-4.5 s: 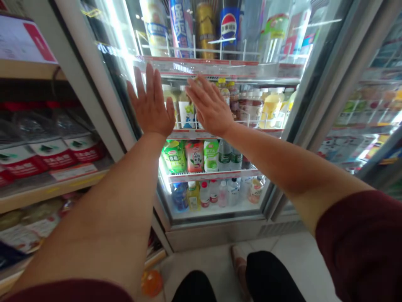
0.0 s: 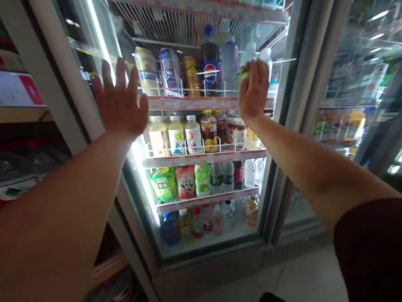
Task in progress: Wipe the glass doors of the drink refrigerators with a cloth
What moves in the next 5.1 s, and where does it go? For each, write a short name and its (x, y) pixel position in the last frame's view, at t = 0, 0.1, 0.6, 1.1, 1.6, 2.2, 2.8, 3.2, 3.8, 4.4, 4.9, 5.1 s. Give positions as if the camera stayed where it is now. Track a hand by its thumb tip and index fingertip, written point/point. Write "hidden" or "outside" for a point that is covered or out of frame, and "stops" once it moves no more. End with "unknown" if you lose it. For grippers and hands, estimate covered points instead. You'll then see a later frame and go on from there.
small brownish cloth: (248, 70) (218, 80) (178, 115) (213, 104) (244, 96) (247, 89) (227, 115) (202, 118) (227, 142) (242, 173) (232, 176) (248, 153)
left hand: (148, 106)/(135, 70) (148, 105)/(136, 70) (154, 100)/(135, 70) (152, 102)/(135, 70) (155, 100)/(133, 71) (148, 101)/(130, 69) (165, 145)/(159, 125) (166, 144)/(158, 124) (165, 145)/(156, 125) (165, 143)/(153, 125) (163, 148)/(153, 131) (164, 171)/(158, 157)
right hand: (250, 79)/(251, 64) (221, 88)/(212, 72) (190, 122)/(172, 117) (222, 111)/(206, 100) (246, 103)/(240, 88) (248, 102)/(241, 85) (227, 129)/(223, 109) (203, 136)/(190, 119) (229, 154)/(224, 140) (247, 174)/(235, 171) (236, 180)/(229, 169) (243, 167)/(237, 156)

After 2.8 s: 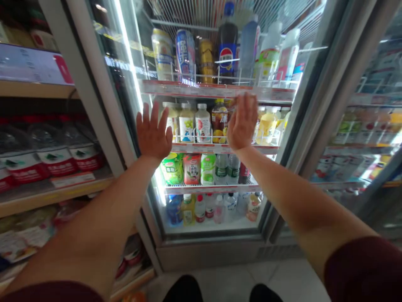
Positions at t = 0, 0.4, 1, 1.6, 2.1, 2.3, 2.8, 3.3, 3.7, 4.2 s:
small brownish cloth: (237, 104) (211, 105) (234, 133) (247, 166) (236, 168) (256, 147) (215, 172) (202, 171) (196, 197) (200, 205)
left hand: (173, 130)/(169, 110) (174, 129)/(168, 109) (174, 130)/(166, 110) (173, 128)/(163, 110) (171, 132)/(163, 115) (171, 155)/(167, 141) (173, 163)/(167, 148) stops
right hand: (236, 119)/(234, 97) (211, 124)/(199, 105) (235, 145)/(232, 130) (252, 168)/(240, 164) (241, 173)/(235, 161) (248, 161)/(244, 149) (218, 180)/(207, 171) (206, 180)/(194, 171) (202, 201)/(190, 198) (205, 208)/(194, 206)

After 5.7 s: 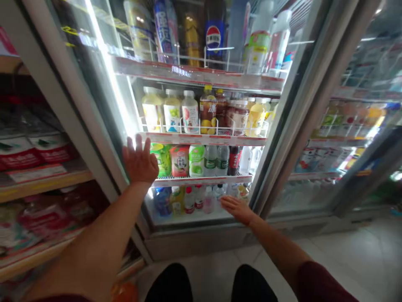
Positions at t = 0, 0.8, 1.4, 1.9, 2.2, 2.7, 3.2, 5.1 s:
small brownish cloth: (224, 201) (184, 171) (170, 179) (163, 152) (182, 59) (172, 105) (157, 41) (271, 67)
left hand: (156, 154)/(148, 140) (157, 154)/(151, 140) (157, 154)/(150, 140) (155, 155)/(148, 138) (156, 156)/(148, 137) (147, 94)/(134, 62) (147, 74)/(133, 33) (147, 73)/(126, 33)
right hand: (231, 202)/(219, 201) (191, 185)/(177, 179) (173, 185)/(165, 182) (168, 154)/(157, 150) (190, 87)/(190, 78) (182, 109)/(171, 100) (172, 54)/(155, 38) (267, 82)/(259, 67)

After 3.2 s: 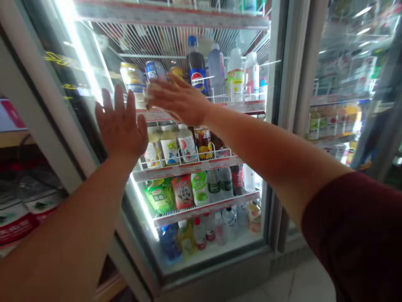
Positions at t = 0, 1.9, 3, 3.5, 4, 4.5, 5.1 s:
small brownish cloth: (153, 95) (252, 95) (205, 97) (170, 99) hidden hidden (194, 102)
left hand: (146, 120)/(131, 92) (146, 120)/(125, 92) (150, 119)/(131, 93) (144, 118)/(131, 93) (134, 117)/(119, 91) (132, 119)/(118, 92) (132, 121)/(118, 91)
right hand: (166, 102)/(151, 92) (252, 107)/(242, 95) (208, 116)/(198, 99) (178, 116)/(163, 104) (159, 60)/(152, 44) (171, 79)/(153, 62) (201, 114)/(185, 103)

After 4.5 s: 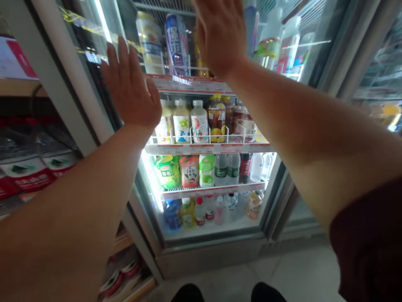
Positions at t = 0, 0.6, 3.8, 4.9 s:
small brownish cloth: hidden (219, 72) (223, 145) (223, 119)
left hand: (148, 82)/(134, 46) (148, 84)/(134, 44) (245, 126)/(254, 104) (239, 147)/(251, 131)
right hand: (197, 37)/(177, 11) (225, 89)/(207, 72) (268, 114)/(279, 93) (272, 117)/(271, 93)

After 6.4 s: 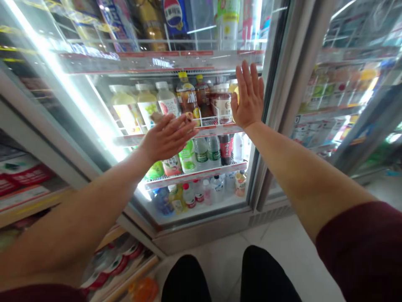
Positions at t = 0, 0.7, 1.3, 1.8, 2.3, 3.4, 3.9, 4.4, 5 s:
small brownish cloth: hidden (123, 116) (126, 116) (123, 129) (129, 152) (183, 139) (197, 145) (222, 152) (222, 152)
right hand: (235, 97)/(233, 70) (236, 97)/(234, 70) (233, 106)/(236, 85) (234, 109)/(236, 86) (234, 109)/(236, 86) stops

